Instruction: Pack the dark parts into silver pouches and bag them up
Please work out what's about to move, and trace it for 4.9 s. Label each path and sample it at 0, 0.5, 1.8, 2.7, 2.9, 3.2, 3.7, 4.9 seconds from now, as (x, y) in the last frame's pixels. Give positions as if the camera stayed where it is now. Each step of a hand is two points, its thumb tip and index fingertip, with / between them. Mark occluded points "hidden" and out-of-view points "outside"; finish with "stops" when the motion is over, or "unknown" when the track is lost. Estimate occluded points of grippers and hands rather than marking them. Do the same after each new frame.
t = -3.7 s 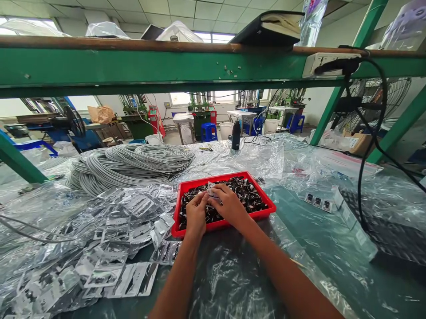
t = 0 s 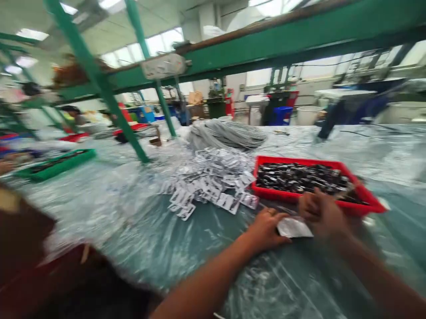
small silver pouch: (294, 228) (282, 226) (291, 226) (284, 195) (283, 173) (279, 174) (276, 170) (283, 165)
thin wooden stick: hidden (312, 197) (330, 186) (380, 217) stops
left hand: (295, 245)/(291, 216) (289, 235)/(285, 219) (290, 229)/(290, 218) (298, 184)/(293, 184) (298, 164)/(294, 164) (289, 162)/(291, 161) (290, 159)/(288, 161) (283, 163)/(282, 160)
right hand: (313, 184)/(314, 208) (290, 189)/(293, 209) (305, 182)/(310, 198) (310, 198)/(304, 183) (293, 168)/(289, 162) (301, 162)/(293, 165) (287, 161)/(282, 160) (287, 166)/(285, 159)

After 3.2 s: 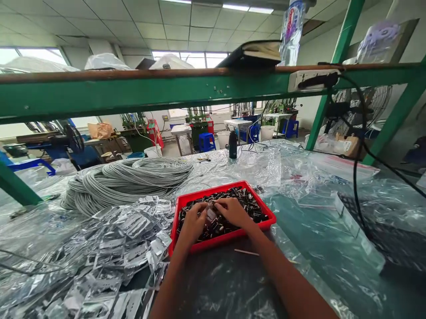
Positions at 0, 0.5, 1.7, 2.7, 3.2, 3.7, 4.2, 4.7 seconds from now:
small silver pouch: (210, 213) (205, 208) (210, 200) (206, 201) (203, 204) (208, 199) (206, 202) hidden
left hand: (206, 208)/(210, 205) (206, 205)/(207, 205) (204, 208)/(204, 204) (204, 203)/(202, 203) (204, 205)/(204, 203) (207, 206)/(203, 206) (204, 205)/(199, 205) unknown
right hand: (218, 203)/(213, 208) (205, 208)/(202, 206) (208, 211)/(205, 203) (204, 208)/(200, 200) (205, 211)/(201, 202) (206, 209)/(203, 204) (198, 212)/(202, 207) (252, 184)/(245, 177)

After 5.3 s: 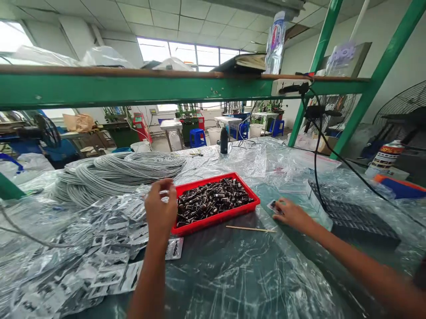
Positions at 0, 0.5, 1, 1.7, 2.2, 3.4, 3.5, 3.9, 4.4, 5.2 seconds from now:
small silver pouch: (275, 207) (224, 282) (226, 264) (228, 267) (225, 268) (199, 204) (198, 197) (200, 196) (196, 194) (198, 190)
thin wooden stick: (251, 229) (251, 229) (249, 228) (246, 228) (251, 237) (237, 231) stops
left hand: (172, 185)/(171, 181) (203, 300)/(203, 288) (222, 283)/(217, 259) (230, 281)/(222, 260) (230, 279)/(224, 257) (193, 194)/(193, 194) (192, 188)/(193, 188) (199, 187)/(201, 188) (195, 189)/(194, 188) (196, 186)/(193, 183)
right hand: (276, 212)/(273, 207) (239, 246)/(234, 247) (242, 230)/(247, 238) (222, 235)/(231, 252) (226, 238)/(236, 255) (201, 201)/(191, 188) (203, 192)/(192, 183) (196, 188)/(196, 192) (210, 189)/(204, 184) (201, 193)/(198, 186)

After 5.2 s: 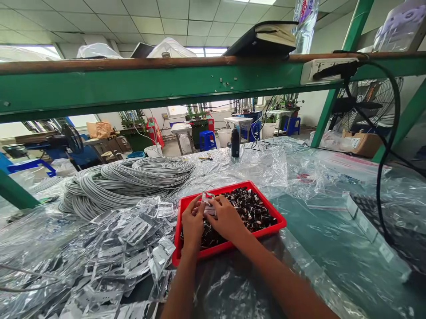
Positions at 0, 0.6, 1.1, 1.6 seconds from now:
small silver pouch: (208, 205) (207, 205) (202, 204) (209, 193)

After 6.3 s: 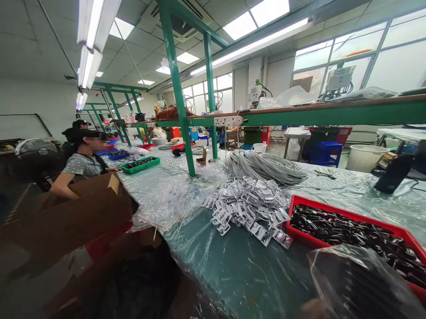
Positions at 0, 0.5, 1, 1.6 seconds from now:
black grid tray of parts: (363, 291) (308, 278) outside (400, 274)
large clear plastic bag: (356, 284) (303, 265) (368, 315) (408, 266)

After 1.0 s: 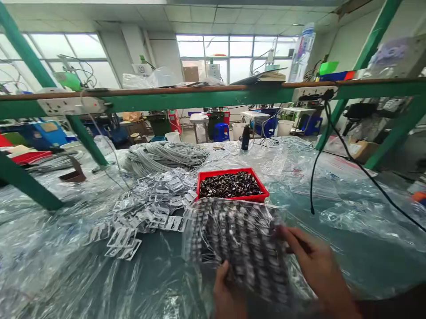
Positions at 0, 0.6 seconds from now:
black grid tray of parts: (240, 246) (237, 210)
large clear plastic bag: (236, 243) (239, 203)
right hand: (282, 231)/(274, 233) (255, 159)/(256, 166)

